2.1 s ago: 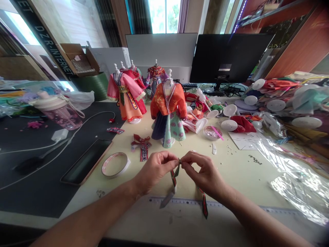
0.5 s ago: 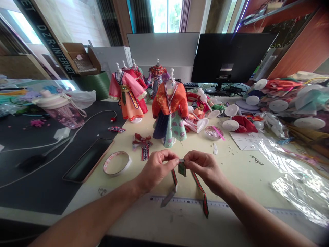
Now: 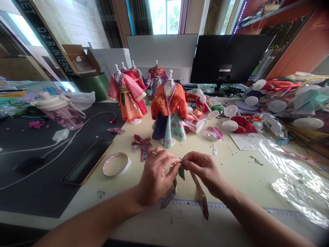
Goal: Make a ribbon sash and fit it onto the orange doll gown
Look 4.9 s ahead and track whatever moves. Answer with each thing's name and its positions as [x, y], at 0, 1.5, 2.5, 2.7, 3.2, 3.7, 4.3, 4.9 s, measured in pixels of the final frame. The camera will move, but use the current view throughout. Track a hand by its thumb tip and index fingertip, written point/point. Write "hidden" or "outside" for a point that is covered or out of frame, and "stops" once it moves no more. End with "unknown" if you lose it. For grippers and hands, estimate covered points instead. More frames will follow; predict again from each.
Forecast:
green pointed ribbon with beaded edge: [181, 172] [181, 170] [184, 189] [185, 185] [185, 181] stops
left hand: [177, 163]/[181, 162] [175, 161]/[177, 167] [169, 150]/[168, 155] [169, 149]/[169, 154] [169, 150]/[170, 155] [168, 149]/[168, 154] [172, 152]/[172, 156] [177, 159]/[179, 158]
right hand: [183, 161]/[183, 166] [182, 163]/[181, 167] [185, 176]/[183, 180] [187, 171]/[184, 176] [188, 168]/[183, 169] [193, 182]/[192, 191] [188, 172]/[185, 175] [209, 137]/[206, 139]

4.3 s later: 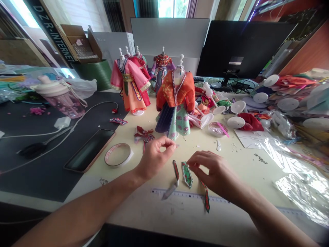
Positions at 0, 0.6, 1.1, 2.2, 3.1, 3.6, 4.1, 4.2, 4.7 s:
red ribbon strip with dark edges: [177, 180] [177, 180] [177, 180] [177, 178] [180, 187] stops
red ribbon strip with dark edges: [206, 191] [206, 191] [206, 191] [206, 191] [206, 191] [197, 173] [208, 191] [207, 190] [204, 188]
left hand: [176, 144]/[176, 149] [182, 152]/[183, 151] [180, 152]/[182, 156] [169, 185]/[169, 189] [179, 189]/[182, 183] [182, 195]/[184, 182] [181, 196]/[183, 180] stops
right hand: [191, 166]/[188, 169] [215, 132]/[212, 134] [224, 131]/[219, 130] [185, 180]/[178, 175] [194, 175]/[185, 170] [202, 186]/[193, 180] [204, 182]/[195, 181] [203, 182]/[194, 179] [201, 181]/[192, 178]

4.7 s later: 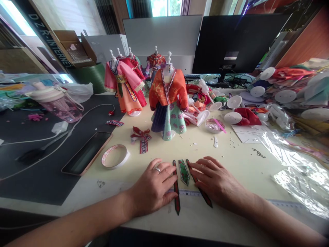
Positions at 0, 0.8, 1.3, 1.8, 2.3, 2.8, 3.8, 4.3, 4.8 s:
left hand: [178, 193]/[180, 178] [184, 199]/[182, 186] [185, 201]/[186, 184] [179, 195]/[180, 180] [178, 193]/[181, 180] [178, 193]/[179, 181] [179, 193]/[179, 179] stops

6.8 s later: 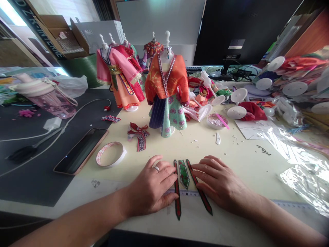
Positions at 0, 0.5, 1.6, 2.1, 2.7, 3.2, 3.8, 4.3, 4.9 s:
wide patterned ribbon band: [141, 143] [141, 143] [141, 143] [141, 143] [142, 140] [115, 134] [126, 145] [156, 152] [169, 147]
small narrow patterned ribbon piece: hidden hidden hidden hidden hidden hidden [125, 167] [142, 174] [148, 171]
left hand: [178, 194]/[180, 177] [177, 189]/[176, 179] [146, 165]/[136, 184] [97, 141]/[101, 143] [136, 144]/[137, 151] [100, 129]/[100, 129] [119, 134]/[119, 134] [143, 145]/[147, 139] [148, 168]/[151, 170]
right hand: [199, 181]/[191, 176] [202, 179]/[195, 177] [211, 161]/[216, 162] [213, 162]/[211, 163] [213, 161]/[211, 162] [213, 161]/[212, 162] [211, 162]/[209, 163] [153, 152]/[152, 159] [170, 139]/[167, 147]

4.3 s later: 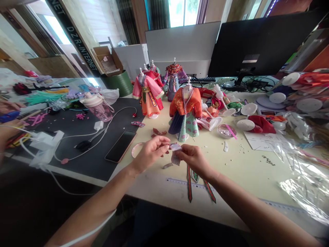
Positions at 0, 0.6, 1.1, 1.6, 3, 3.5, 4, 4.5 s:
wide patterned ribbon band: [176, 152] [186, 150] [213, 145] [210, 147] [193, 157] [185, 170] [192, 175] [190, 178]
small narrow patterned ribbon piece: [167, 165] [169, 165] [155, 133] hidden hidden hidden hidden hidden
left hand: [169, 146]/[171, 142] [169, 163]/[171, 165] [153, 134]/[158, 131] [188, 147]/[195, 150] [190, 159]/[189, 153] [177, 162]/[179, 165] [186, 168]/[191, 171] [190, 169]/[195, 171]
right hand: [175, 151]/[174, 157] [188, 144]/[185, 149] [216, 141]/[214, 141] [211, 146]/[207, 146] [202, 155]/[202, 153] [195, 193]/[189, 189] [199, 174]/[196, 170] [199, 173]/[196, 173]

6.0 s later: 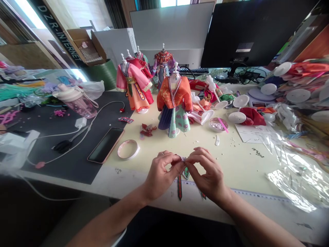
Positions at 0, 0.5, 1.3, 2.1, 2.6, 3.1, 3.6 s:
wide patterned ribbon band: [182, 163] [181, 166] [179, 168] [158, 164] [157, 154] [161, 154] [161, 155]
left hand: [183, 162]/[182, 168] [182, 163]/[186, 166] [180, 165]/[189, 162] [163, 155]/[168, 153] [162, 145]/[167, 144] [164, 145]/[169, 145] [165, 146]/[169, 146]
right hand: [188, 163]/[187, 165] [187, 157]/[190, 163] [188, 158]/[190, 164] [196, 146]/[199, 151] [224, 128]/[222, 139] [217, 119]/[221, 125] [220, 119]/[219, 123]

